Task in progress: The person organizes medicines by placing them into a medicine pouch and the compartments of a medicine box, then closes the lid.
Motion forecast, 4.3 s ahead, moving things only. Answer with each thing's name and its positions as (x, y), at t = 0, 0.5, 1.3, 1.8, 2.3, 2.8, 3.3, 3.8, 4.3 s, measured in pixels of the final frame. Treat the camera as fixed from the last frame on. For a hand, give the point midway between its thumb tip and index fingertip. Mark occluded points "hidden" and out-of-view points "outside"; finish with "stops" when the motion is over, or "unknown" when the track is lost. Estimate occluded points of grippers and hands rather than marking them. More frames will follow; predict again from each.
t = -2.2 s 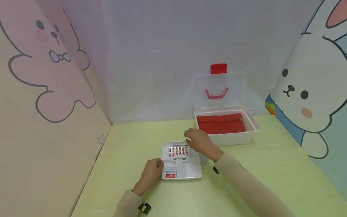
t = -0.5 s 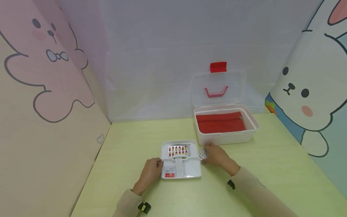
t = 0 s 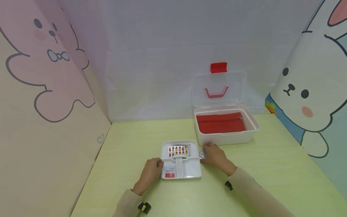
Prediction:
silver pill blister pack: (203, 154) (203, 156) (207, 153) (206, 149) (196, 157) (193, 167) stops
right hand: (203, 154) (202, 157) (208, 145) (206, 142) (195, 150) (190, 159) stops

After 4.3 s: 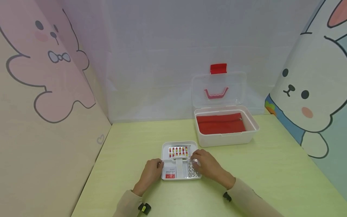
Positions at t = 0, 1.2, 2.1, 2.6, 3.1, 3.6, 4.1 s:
silver pill blister pack: (194, 169) (208, 170) stops
white compartment tray: (181, 160) (183, 162) (188, 165) (189, 168) (191, 168) (193, 169) (193, 170)
left hand: (163, 164) (165, 167) (171, 179) (182, 187) (194, 193) (199, 194) (177, 164)
right hand: (192, 162) (202, 169) (207, 159) (206, 154) (202, 151) (199, 149) (205, 152)

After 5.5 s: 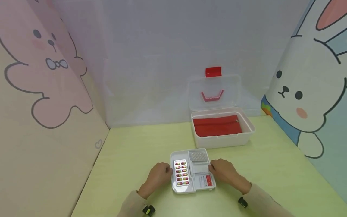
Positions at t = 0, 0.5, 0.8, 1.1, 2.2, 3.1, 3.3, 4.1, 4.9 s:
white compartment tray: (192, 171) (193, 167) (194, 161) (198, 152) (216, 118) (215, 117) (214, 117) (213, 119) (212, 121)
left hand: (170, 174) (168, 169) (168, 165) (171, 155) (190, 121) (194, 120) (194, 121) (192, 124) (192, 126)
right hand: (211, 170) (213, 166) (216, 160) (219, 151) (234, 117) (233, 116) (232, 116) (229, 119) (228, 121)

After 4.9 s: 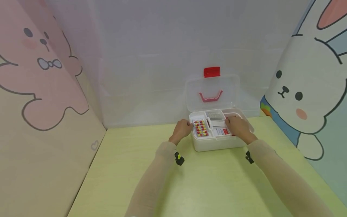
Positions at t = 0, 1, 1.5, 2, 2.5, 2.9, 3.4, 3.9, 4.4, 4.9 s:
white medicine box with clear lid: (220, 131) (220, 131) (220, 131) (220, 131) (220, 130) (217, 131) (211, 133) (201, 134) (192, 136) (186, 138)
left hand: (190, 127) (190, 124) (185, 122) (188, 121) (190, 122) (187, 122) unknown
right hand: (227, 122) (229, 121) (245, 113) (247, 115) (247, 117) (245, 118) (238, 120) (229, 122) (219, 124) (214, 127)

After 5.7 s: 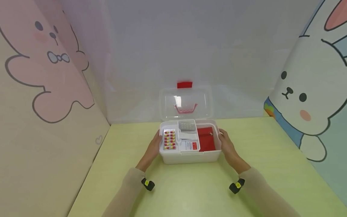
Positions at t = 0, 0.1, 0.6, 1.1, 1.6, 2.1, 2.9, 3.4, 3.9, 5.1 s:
white medicine box with clear lid: (190, 142) (190, 142) (192, 147) (193, 152) (194, 157) stops
right hand: (219, 131) (219, 132) (221, 137) (222, 142) (225, 148) (225, 135) (216, 125) (214, 125) (214, 121) (220, 111)

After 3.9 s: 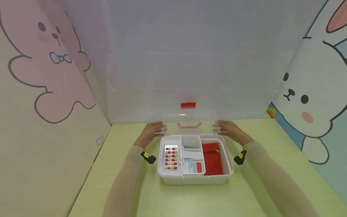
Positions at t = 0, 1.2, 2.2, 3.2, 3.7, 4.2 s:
left hand: (163, 124) (159, 113) (157, 122) (160, 139) (161, 149) (161, 158)
right hand: (215, 123) (221, 113) (229, 121) (230, 137) (229, 147) (229, 156)

